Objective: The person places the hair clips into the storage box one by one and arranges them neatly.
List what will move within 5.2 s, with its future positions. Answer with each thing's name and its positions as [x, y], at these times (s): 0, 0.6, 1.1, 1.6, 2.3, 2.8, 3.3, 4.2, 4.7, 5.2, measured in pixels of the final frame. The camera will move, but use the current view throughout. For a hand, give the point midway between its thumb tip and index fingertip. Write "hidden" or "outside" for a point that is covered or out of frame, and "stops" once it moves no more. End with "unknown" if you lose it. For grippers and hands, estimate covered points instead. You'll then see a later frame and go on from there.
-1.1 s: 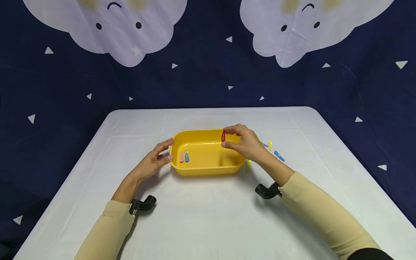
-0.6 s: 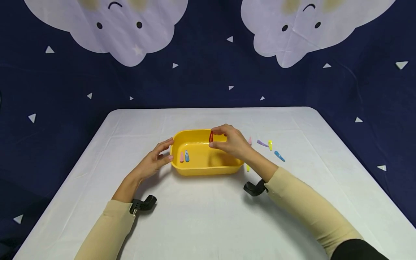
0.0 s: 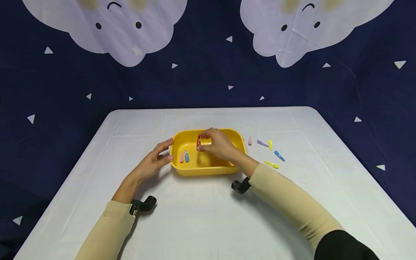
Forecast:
red hair clip: [199, 142] [192, 145] [191, 149] [192, 153] stops
right hand: [198, 142] [191, 144] [190, 150] [191, 154] [191, 156] [191, 157] [191, 157] [192, 148] [201, 138] [223, 121]

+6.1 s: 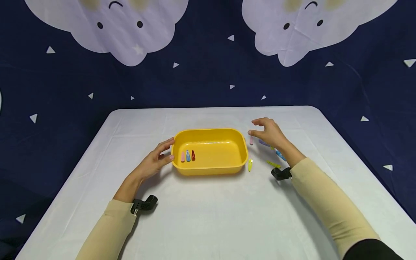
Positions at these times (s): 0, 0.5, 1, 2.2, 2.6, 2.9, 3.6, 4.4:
pink hair clip: [251, 141] [251, 141] [251, 141] [252, 139] [251, 139] [251, 139] [253, 136] [255, 130]
right hand: [251, 127] [252, 133] [252, 137] [252, 139] [252, 139] [252, 139] [253, 136] [255, 130]

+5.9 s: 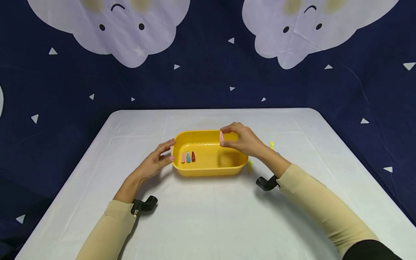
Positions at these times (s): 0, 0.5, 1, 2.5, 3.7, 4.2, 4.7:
pink hair clip: [222, 136] [208, 141] [200, 146] [199, 154] stops
right hand: [221, 137] [207, 142] [200, 147] [198, 155] stops

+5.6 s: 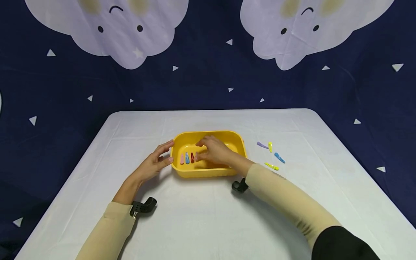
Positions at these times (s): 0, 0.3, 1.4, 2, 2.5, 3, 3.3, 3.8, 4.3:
right hand: [196, 152] [198, 149] [225, 133] [242, 128] [245, 132] [244, 139] [244, 141] stops

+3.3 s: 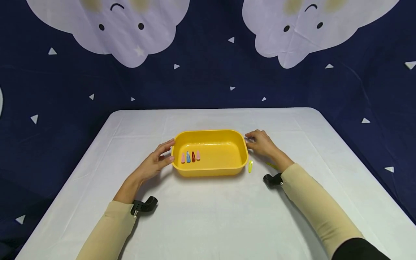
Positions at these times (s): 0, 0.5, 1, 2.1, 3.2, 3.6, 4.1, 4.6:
orange hair clip: hidden [246, 141] [246, 142] [248, 139] [245, 129] [232, 130] [215, 135] [205, 140]
right hand: [246, 140] [245, 141] [245, 142] [247, 138] [245, 128] [232, 130] [214, 135] [204, 140]

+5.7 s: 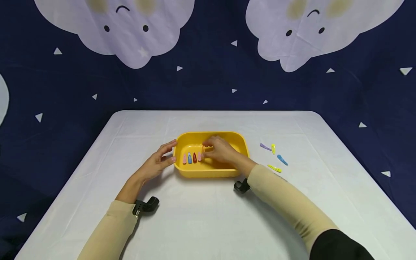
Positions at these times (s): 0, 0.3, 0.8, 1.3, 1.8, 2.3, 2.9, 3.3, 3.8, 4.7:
right hand: [203, 151] [203, 153] [203, 156] [203, 157] [203, 157] [202, 158] [203, 157] [204, 149] [230, 135] [271, 155]

